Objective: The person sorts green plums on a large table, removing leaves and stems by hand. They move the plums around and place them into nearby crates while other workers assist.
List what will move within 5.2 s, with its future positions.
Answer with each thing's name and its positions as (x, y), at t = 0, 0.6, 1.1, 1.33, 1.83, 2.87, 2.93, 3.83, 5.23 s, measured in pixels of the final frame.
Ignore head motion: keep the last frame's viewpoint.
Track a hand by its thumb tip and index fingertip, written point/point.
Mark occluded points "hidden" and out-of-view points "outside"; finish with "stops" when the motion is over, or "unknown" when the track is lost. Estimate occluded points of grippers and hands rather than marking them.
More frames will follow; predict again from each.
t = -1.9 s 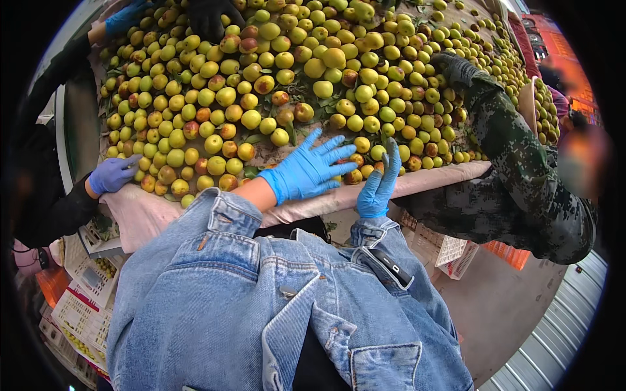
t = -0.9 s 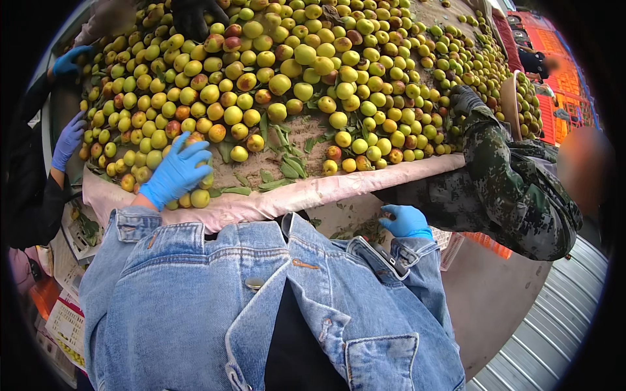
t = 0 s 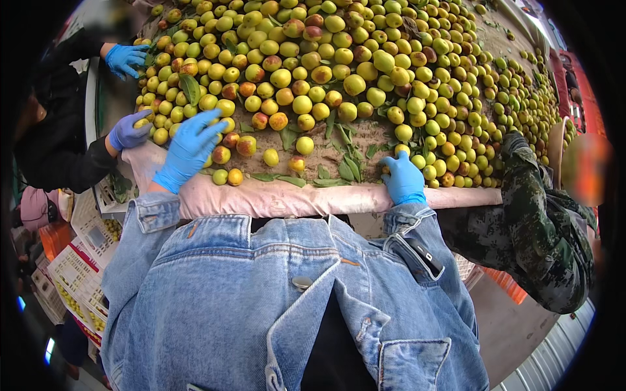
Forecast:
pile of green plums: (284, 78) (282, 70) (282, 70) (282, 70) (282, 70) (298, 52) (297, 51) (317, 57) (382, 56)
red-blushed plum: (246, 146) (289, 144) (283, 152) (201, 164) hidden hidden hidden hidden hidden
small yellow-red plum: (387, 168) (352, 157) (272, 170) stops
left hand: (218, 141)/(226, 123) (279, 140)/(298, 139) (271, 148)/(290, 144) (189, 163)/(206, 159) (106, 187)/(112, 170) (288, 98)/(298, 73) (274, 83)/(281, 59) (268, 47)/(275, 35) (264, 104)/(277, 82)
right hand: (388, 173)/(385, 163) (358, 167)/(360, 147) (352, 168)/(348, 154) (367, 170)/(362, 160) (379, 173)/(374, 163) (375, 177)/(373, 170) (374, 178)/(372, 170) (367, 182)/(368, 170) (427, 92)/(431, 82)

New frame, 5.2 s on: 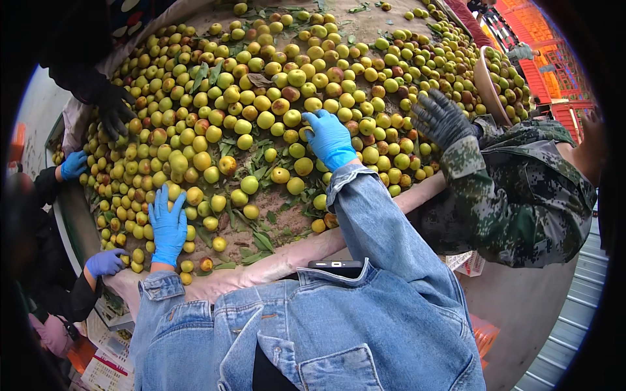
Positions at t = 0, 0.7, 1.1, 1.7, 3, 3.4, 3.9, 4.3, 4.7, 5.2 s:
pile of green plums: (245, 127) (219, 133) (197, 145) (207, 142) (202, 145) (203, 143) (216, 128) (210, 129) (183, 145) (186, 151)
left hand: (181, 214)/(182, 192) (200, 182)/(207, 160) (218, 165)/(213, 140) (216, 139)/(219, 114) (202, 174)/(206, 159) (162, 155)/(151, 135) (178, 141)/(183, 132) (207, 159)/(200, 132) (139, 185)/(124, 169) (147, 174)/(134, 158)
right hand: (306, 131)/(306, 118) (322, 215)/(315, 211) (341, 229)/(336, 218) (334, 219)/(330, 210) (333, 217)/(330, 208) (333, 216)/(330, 207) (331, 219)/(327, 209) (331, 219)/(328, 210) (331, 215)/(329, 208) (338, 210)/(336, 204)

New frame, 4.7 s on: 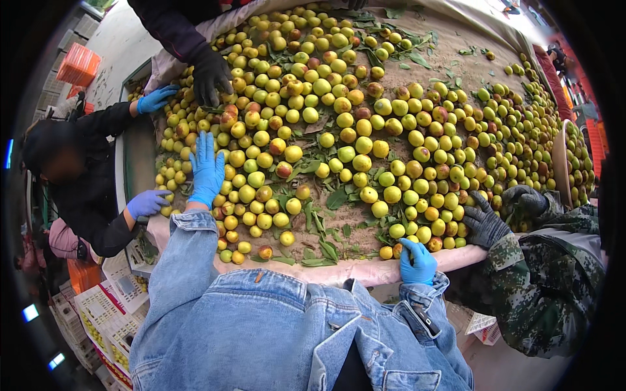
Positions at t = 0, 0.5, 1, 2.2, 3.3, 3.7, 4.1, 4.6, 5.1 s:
pile of green plums: (284, 132) (290, 135) (288, 142) (377, 139) (359, 142) (343, 143) (344, 141) (320, 140) (314, 135)
handful of blemished plums: hidden hidden hidden hidden (432, 179) (427, 187) (473, 230) (457, 235) (460, 231)
left hand: (224, 153)/(212, 133) (233, 145)/(224, 126) (229, 181)/(229, 160) (450, 208)/(462, 193) (412, 236)/(432, 231) (358, 226)/(379, 223) (427, 244)/(439, 235) (303, 213)/(311, 185) (288, 202)/(292, 179)
right hand: (402, 247)/(403, 240) (410, 244)/(410, 238) (414, 240)/(414, 234) (438, 237)/(442, 229) (453, 229)/(460, 216) (414, 199)/(417, 183) (483, 225)/(474, 209) (445, 231)/(455, 217) (464, 221)/(461, 210)

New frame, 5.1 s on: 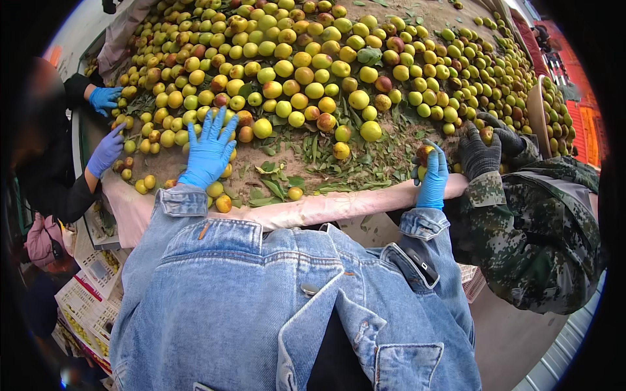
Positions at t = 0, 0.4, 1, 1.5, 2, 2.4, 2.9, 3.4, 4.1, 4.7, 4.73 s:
pile of green plums: (264, 78) (248, 77) (248, 77) (248, 77) (240, 95) (267, 92) (265, 81) (244, 84) (263, 73) (267, 78) (265, 78)
handful of blemished plums: (424, 159) (232, 212) (120, 277) hidden hidden hidden hidden hidden hidden hidden hidden
spotted yellow plum: (340, 151) (340, 151) (340, 151) (340, 151) (340, 151) (340, 151) (363, 153) (402, 185) (400, 187) (395, 189) (395, 189)
left hand: (234, 141)/(236, 116) (241, 163)/(277, 164) (116, 272)/(115, 254) (130, 179)/(141, 162) (204, 163)/(211, 144) (211, 205)/(218, 193) (236, 149)/(247, 125) (197, 138)/(202, 121) (223, 81)/(228, 64) (206, 112)/(212, 97) (202, 111)/(208, 96)
right hand: (430, 152)/(426, 142) (256, 221)/(232, 196) (208, 213)/(189, 204) (395, 125)/(389, 114) (390, 178)/(390, 171) (364, 166)/(369, 148) (356, 157)/(358, 133) (392, 172)/(395, 177) (390, 172)/(394, 176) (385, 175)/(389, 179) (384, 175)/(389, 179)

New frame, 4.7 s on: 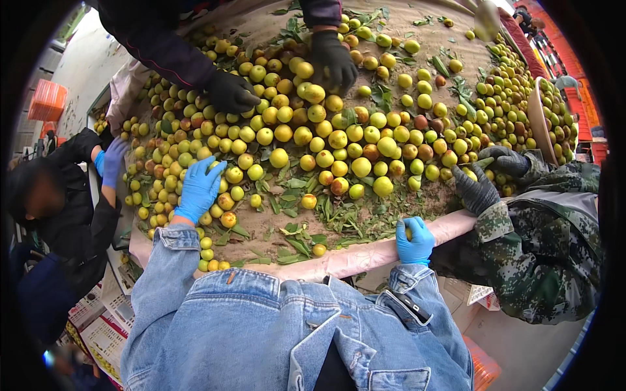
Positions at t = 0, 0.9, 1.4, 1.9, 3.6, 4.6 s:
pile of green plums: (274, 132) (269, 117) (261, 134) (242, 133) (202, 176) (202, 176)
left hand: (220, 175)/(223, 160) (243, 181)/(255, 167) (285, 208)/(297, 187) (227, 249)/(231, 232) (114, 357)/(116, 348) (171, 285)/(196, 251)
right hand: (398, 221)/(403, 224) (391, 222)/(396, 220) (404, 216)/(402, 203) (447, 126)/(450, 120) (268, 268)/(267, 255) (207, 279)/(199, 249)

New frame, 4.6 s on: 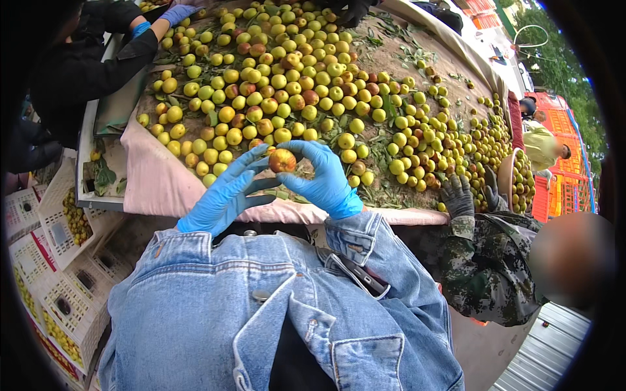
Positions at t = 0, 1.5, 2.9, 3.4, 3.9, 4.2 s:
pile of green plums: (279, 93) (279, 93) (346, 106) (357, 110) (366, 118) (353, 113)
yellow-green plum with red patch: hidden (330, 164) (229, 164) (254, 173) (278, 172) (284, 154)
left hand: (252, 170)/(267, 150) (171, 165)/(186, 149) (228, 150)/(234, 146) (256, 158)/(259, 156) (281, 162)/(280, 157) (288, 152)/(286, 141)
right hand: (277, 177)/(283, 148) (317, 174)/(328, 150) (360, 180)/(370, 155) (385, 179)/(399, 161) (435, 143)/(448, 133) (421, 147)/(435, 143)

